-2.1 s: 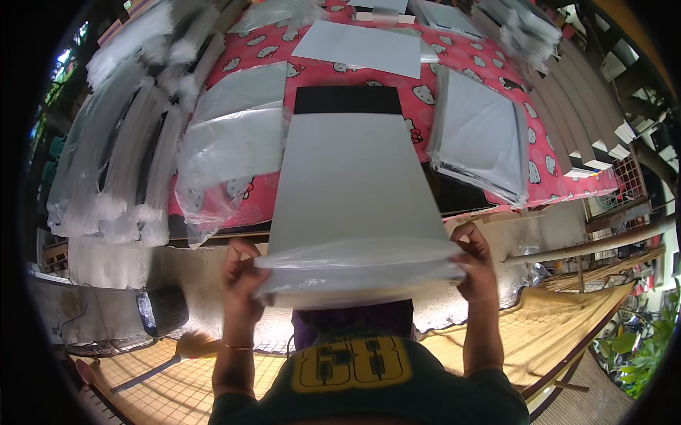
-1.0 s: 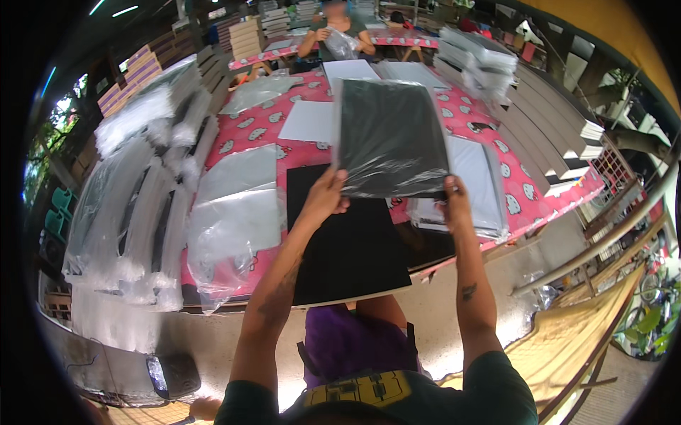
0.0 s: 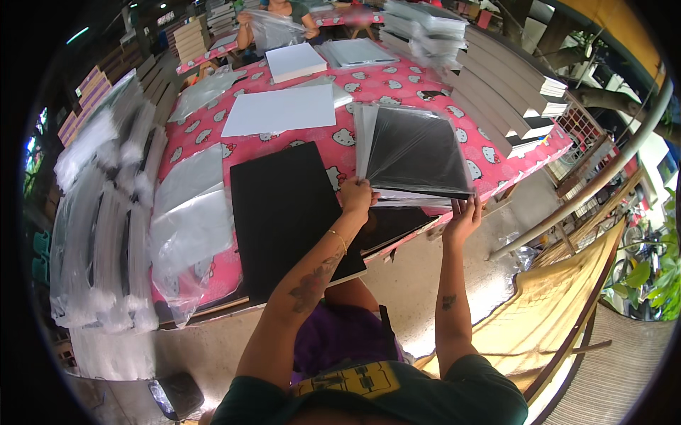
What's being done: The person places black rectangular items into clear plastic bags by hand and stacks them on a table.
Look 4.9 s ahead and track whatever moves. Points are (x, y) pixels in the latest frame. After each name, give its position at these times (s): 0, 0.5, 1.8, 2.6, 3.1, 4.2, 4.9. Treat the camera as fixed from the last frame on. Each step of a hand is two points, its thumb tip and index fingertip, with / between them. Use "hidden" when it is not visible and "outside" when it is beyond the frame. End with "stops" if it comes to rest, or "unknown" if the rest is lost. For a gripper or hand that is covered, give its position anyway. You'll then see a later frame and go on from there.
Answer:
black and white board: (289, 212) (289, 212) (289, 212) (289, 212) (289, 212) (289, 212) (287, 227)
clear plastic bag: (189, 255) (189, 255) (230, 280) (261, 268) (276, 282) (318, 311) (312, 306)
left hand: (367, 180)/(369, 181) (361, 198)/(363, 195) (250, 279)/(246, 282) (222, 282)/(216, 280) (247, 277)/(239, 263) (250, 344)/(254, 342) (248, 317)/(244, 299)
right hand: (472, 197)/(473, 189) (465, 196)/(471, 198) (272, 273)/(267, 264) (302, 258)/(294, 249) (282, 268)/(292, 258) (397, 266)/(372, 265) (377, 273)/(378, 264)

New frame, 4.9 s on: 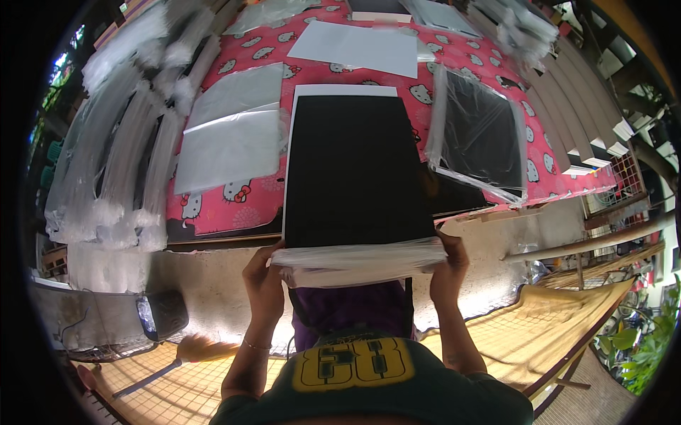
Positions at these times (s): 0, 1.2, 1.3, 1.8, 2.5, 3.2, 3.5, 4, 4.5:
black and white board: (356, 170) (318, 23) outside (449, 20) (486, 127) stops
clear plastic bag: (359, 262) (318, 4) outside (460, 18) (486, 130) stops
clear plastic bag: hidden hidden hidden (221, 129) (240, 134) (269, 151) (352, 156) (360, 146) (286, 180)
clear plastic bag: hidden hidden hidden hidden hidden (241, 152) (243, 144) (227, 145) (227, 145)
left hand: (281, 258)/(280, 237) (266, 110)/(258, 100) (243, 91)/(241, 86) (368, 115)/(374, 120) (236, 158)/(236, 153) (300, 147)/(297, 139) (200, 143)/(206, 153) (328, 163)/(331, 162) (264, 151)/(266, 149)
right hand: (433, 245)/(435, 236) (448, 119)/(432, 117) (451, 129)/(435, 125) (506, 125)/(502, 116) (526, 168)/(527, 168) (314, 151)/(310, 150) (442, 140)/(432, 136) (357, 163)/(350, 164) (382, 170)/(379, 149)

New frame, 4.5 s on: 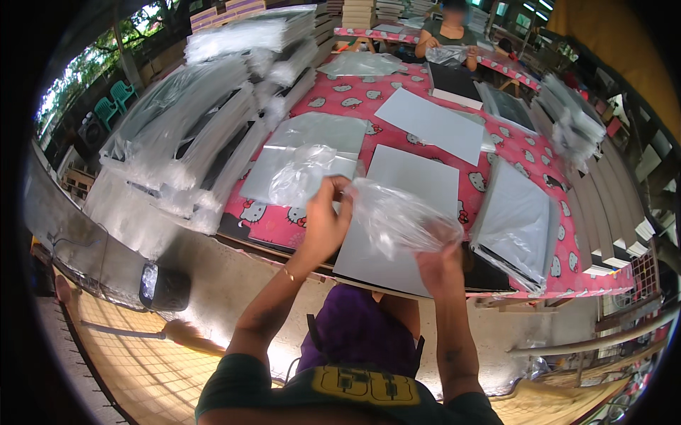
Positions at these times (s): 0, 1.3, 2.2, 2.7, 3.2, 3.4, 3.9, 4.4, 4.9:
black and white board: (404, 212) (404, 212) (408, 225) (418, 240) (423, 111) (422, 116) (526, 198) (523, 220) (523, 222)
clear plastic bag: (402, 218) (444, 274) (393, 301) (423, 248) (424, 113) (423, 119) (526, 200) (521, 222) (521, 224)
clear plastic bag: (303, 173) (303, 173) (303, 173) (303, 173) (303, 173) (303, 173) (303, 173) (312, 179) (363, 223)
left hand: (349, 192)/(351, 190) (373, 253)/(376, 263) (333, 283)/(337, 266) (283, 214)/(301, 188) (339, 162)/(344, 162) (353, 181)/(350, 179) (450, 208)/(451, 207) (302, 179)/(302, 174) (372, 230)/(366, 200)
right hand: (441, 235)/(441, 219) (484, 262)/(467, 267) (446, 310)/(453, 293) (546, 258)/(538, 223) (468, 186)/(462, 185) (455, 200)/(458, 196) (541, 253)/(543, 247) (514, 244)/(526, 233) (387, 201)/(383, 198)

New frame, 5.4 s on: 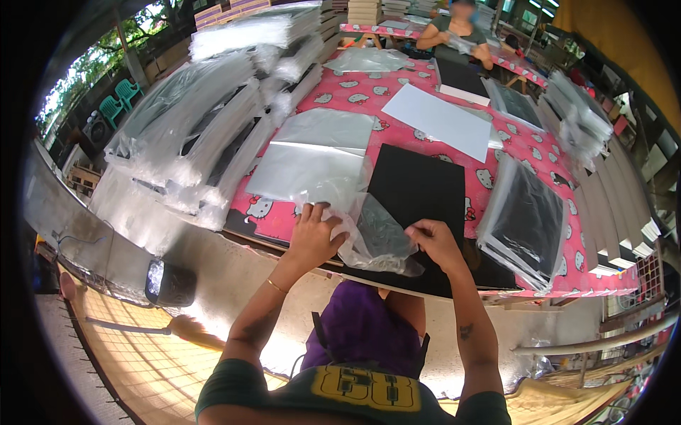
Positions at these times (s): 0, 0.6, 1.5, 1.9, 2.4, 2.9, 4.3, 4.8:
clear plastic bag: (364, 228) (391, 197) (391, 199) (404, 209) (405, 241) (405, 224) (416, 284) (402, 297)
left hand: (343, 230)/(341, 212) (393, 177)/(383, 169) (401, 216)/(395, 207) (380, 198)/(374, 196) (374, 218)/(381, 215) (316, 221)/(316, 218) (341, 278)/(354, 275) (323, 278)/(335, 261)
right hand: (407, 233)/(407, 226) (448, 196)/(420, 193) (420, 219)/(418, 213) (441, 221)/(437, 200) (432, 245)/(432, 219) (469, 274)/(467, 256) (473, 318)/(457, 313) (452, 311)/(455, 293)

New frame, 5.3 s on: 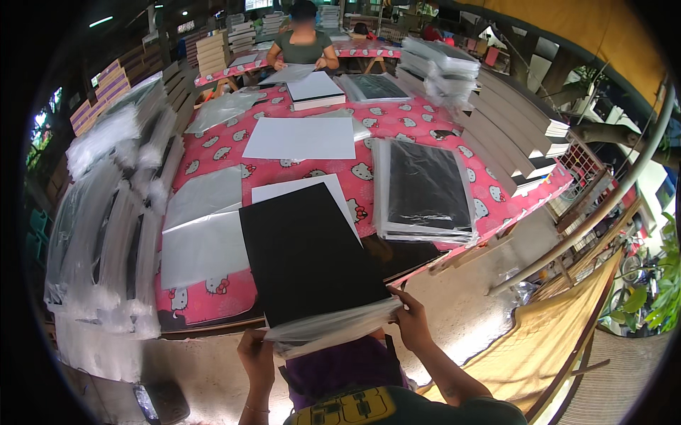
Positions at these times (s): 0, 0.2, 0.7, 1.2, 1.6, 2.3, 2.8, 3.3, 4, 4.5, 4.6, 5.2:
black and white board: (309, 255) (315, 268) (280, 152) (282, 127) (406, 148) (408, 194) stops
clear plastic bag: (333, 326) (338, 333) (279, 155) (281, 131) (406, 151) (409, 196) stops
clear plastic bag: hidden hidden hidden hidden (205, 232) (201, 235) (269, 263) (343, 242) (279, 276) (277, 292) (303, 283) (296, 304)
clear plastic bag: hidden hidden hidden hidden hidden hidden (226, 250) (140, 253) (195, 238) stops
left hand: (271, 338)/(271, 335) (260, 345)/(250, 325) (214, 223)/(217, 209) (243, 206)/(241, 201) (360, 215)/(364, 227) (190, 254)/(191, 258) (255, 254)/(254, 256) (177, 269)/(173, 262) (267, 265)/(260, 262) (273, 281)/(281, 277) (269, 265)/(276, 260) (239, 314)/(241, 310)
right hand: (395, 308)/(388, 288) (408, 307)/(398, 285) (379, 179)/(369, 168) (373, 212)/(366, 215) (453, 197)/(455, 191) (393, 231)/(390, 228) (315, 256)/(308, 254) (423, 212)/(415, 206) (322, 263)/(313, 251) (326, 271)/(328, 268) (358, 232)/(358, 227) (411, 252)/(401, 259)

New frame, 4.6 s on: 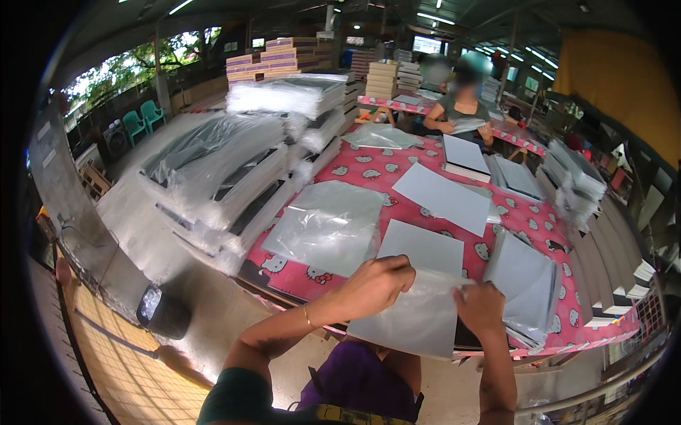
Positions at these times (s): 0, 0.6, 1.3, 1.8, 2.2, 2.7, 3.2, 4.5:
black and white board: (417, 271) (417, 271) (417, 271) (417, 271) (417, 292) (424, 303) (433, 193) (524, 286)
clear plastic bag: (420, 308) (443, 310) (441, 325) (399, 348) (396, 358) (412, 350) (436, 197) (524, 286)
clear plastic bag: (325, 226) (325, 226) (325, 226) (325, 226) (325, 226) (325, 226) (325, 226) (342, 229)
left hand: (392, 283)/(401, 283) (364, 304)/(365, 302) (374, 331)/(378, 332) (342, 332)/(344, 324) (337, 341)/(343, 325) (326, 332)/(330, 317) (356, 213)/(363, 210) (352, 257)/(354, 243)
right hand: (465, 295)/(466, 292) (504, 323)/(493, 326) (496, 327)/(476, 321) (449, 368)/(452, 351) (445, 372)/(454, 353) (473, 369)/(479, 355) (488, 242)/(482, 237) (544, 325)/(543, 332)

